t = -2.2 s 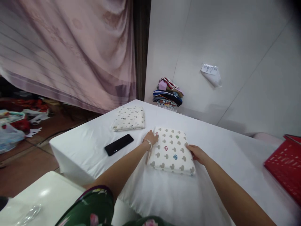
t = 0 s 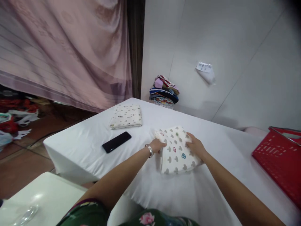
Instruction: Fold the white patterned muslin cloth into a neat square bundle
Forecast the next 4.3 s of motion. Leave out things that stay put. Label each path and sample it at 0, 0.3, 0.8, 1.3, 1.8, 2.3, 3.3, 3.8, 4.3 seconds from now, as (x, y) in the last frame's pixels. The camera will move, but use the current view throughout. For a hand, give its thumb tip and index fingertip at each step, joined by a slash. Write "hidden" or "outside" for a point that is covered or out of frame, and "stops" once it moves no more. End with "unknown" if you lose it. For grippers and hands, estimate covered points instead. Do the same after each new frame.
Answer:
white cloth with gray mushroom print: (178, 150) (180, 150) (203, 151) (238, 152) outside hidden hidden hidden hidden
white muslin cloth with small scattered motifs: (127, 116) (127, 116) (127, 116) (127, 116) (127, 116) (127, 116) (127, 116) (124, 116) (153, 115)
left hand: (168, 145)/(166, 144) (180, 145)/(177, 144) (211, 144)/(208, 147) (239, 160)/(233, 153) (203, 171)/(204, 171) (204, 173)/(205, 172) (155, 125)/(154, 122) (139, 120)/(135, 118) (161, 118)/(159, 117)
right hand: (188, 143)/(187, 133) (185, 146)/(182, 140) (200, 155)/(204, 143) (257, 156)/(251, 148) outside outside (193, 186)/(189, 186) unknown

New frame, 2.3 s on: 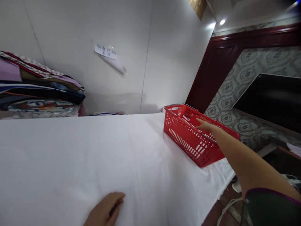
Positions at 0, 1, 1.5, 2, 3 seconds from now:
left hand: (121, 205)/(124, 198) outside outside outside outside
right hand: (193, 126)/(194, 120) outside unknown

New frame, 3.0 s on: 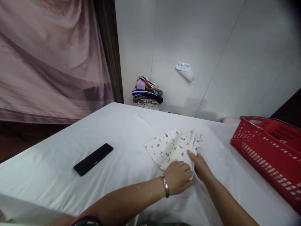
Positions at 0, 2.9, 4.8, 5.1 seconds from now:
white muslin cloth with small scattered motifs: (175, 151) (175, 172) hidden (164, 160)
left hand: (194, 183)/(190, 177) (118, 180)/(128, 182) unknown

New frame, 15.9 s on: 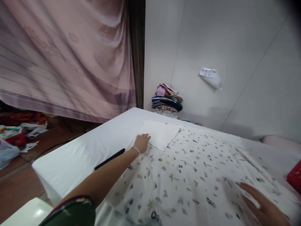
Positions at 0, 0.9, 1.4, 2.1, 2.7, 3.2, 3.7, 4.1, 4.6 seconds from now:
white muslin cloth with small scattered motifs: (188, 175) (182, 162) (187, 158) (209, 183) (217, 192) (214, 191) (216, 192) (215, 192) (216, 194)
left hand: (146, 144)/(151, 138) (151, 129)/(149, 128) (152, 123)/(150, 122) (185, 198)/(195, 189) (181, 159)/(180, 165) (188, 163)/(187, 165) (190, 168)/(191, 175) (186, 169)/(185, 178) (185, 173)/(185, 181)
right hand: (244, 197)/(241, 188) (182, 164)/(181, 160) (189, 160)/(182, 159) (195, 190)/(192, 179) (204, 192)/(196, 177) (197, 173)/(191, 165) (193, 179)/(188, 168) (190, 173)/(192, 170) (194, 175)/(187, 169)

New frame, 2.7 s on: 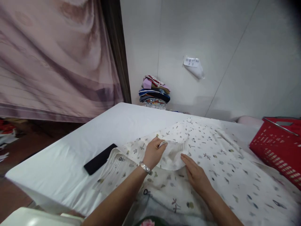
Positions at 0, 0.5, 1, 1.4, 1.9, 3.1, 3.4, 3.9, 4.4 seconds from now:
white muslin cloth with small scattered motifs: (195, 164) (192, 164) (193, 165) (194, 165) (194, 166) (192, 164) (192, 164) (189, 164) (189, 165)
left hand: (166, 144)/(166, 150) (172, 146)/(171, 148) (174, 150)/(175, 156) (171, 151)/(170, 159) (170, 155)/(170, 162) (156, 164)/(161, 162) (148, 160)/(152, 158) (143, 157)/(146, 155) (139, 156)/(143, 153)
right hand: (187, 167)/(180, 157) (180, 153)/(174, 147) (176, 158)/(171, 151) (174, 154)/(176, 152) (178, 155)/(171, 152) (188, 146)/(182, 140) (191, 143)/(184, 140) (193, 141)/(188, 140) (194, 141)/(191, 141)

